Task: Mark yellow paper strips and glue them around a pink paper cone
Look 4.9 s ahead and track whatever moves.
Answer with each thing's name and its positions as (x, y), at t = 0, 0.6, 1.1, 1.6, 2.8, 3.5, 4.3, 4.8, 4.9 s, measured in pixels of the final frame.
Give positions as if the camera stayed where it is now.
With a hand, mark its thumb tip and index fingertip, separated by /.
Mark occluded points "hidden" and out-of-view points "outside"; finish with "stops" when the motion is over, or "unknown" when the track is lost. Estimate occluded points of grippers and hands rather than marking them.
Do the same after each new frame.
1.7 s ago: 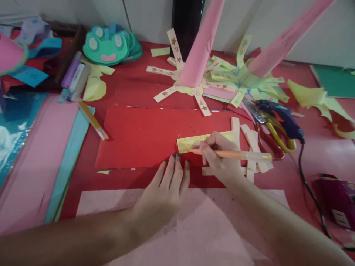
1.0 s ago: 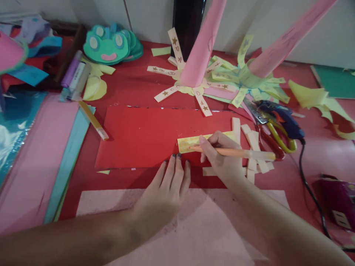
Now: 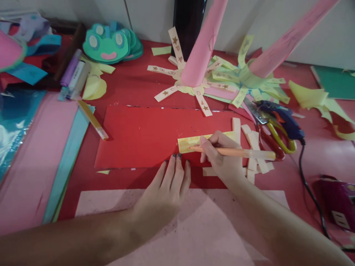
right hand: (201, 138)/(208, 154) (201, 140)/(208, 155) (202, 139)/(209, 155) (202, 138)/(209, 153) (204, 139)/(209, 154) (203, 139)/(209, 154) (208, 134)/(213, 149) (204, 135)/(209, 149) (204, 135)/(209, 149)

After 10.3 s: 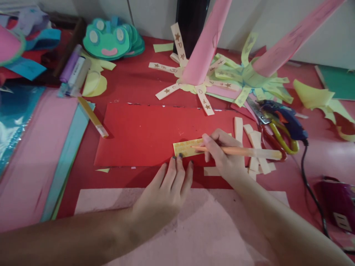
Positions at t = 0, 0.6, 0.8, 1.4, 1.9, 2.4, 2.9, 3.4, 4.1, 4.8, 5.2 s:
orange pen: (237, 151) (235, 153) (236, 153) (235, 153) (236, 151) (237, 151) (235, 151) (238, 150) (239, 150) (239, 150) (244, 152)

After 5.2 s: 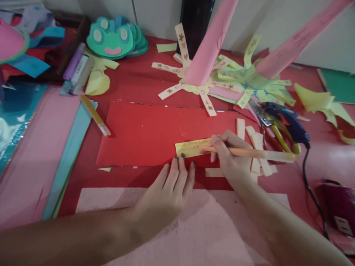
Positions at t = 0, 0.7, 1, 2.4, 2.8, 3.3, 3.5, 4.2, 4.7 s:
orange pen: (247, 153) (244, 152) (244, 152) (248, 151) (244, 160) (237, 157) stops
right hand: (212, 136)/(214, 152) (211, 137)/(214, 154) (210, 137)/(215, 154) (213, 135)/(217, 152) (208, 140)/(213, 156) (200, 145)/(212, 158) stops

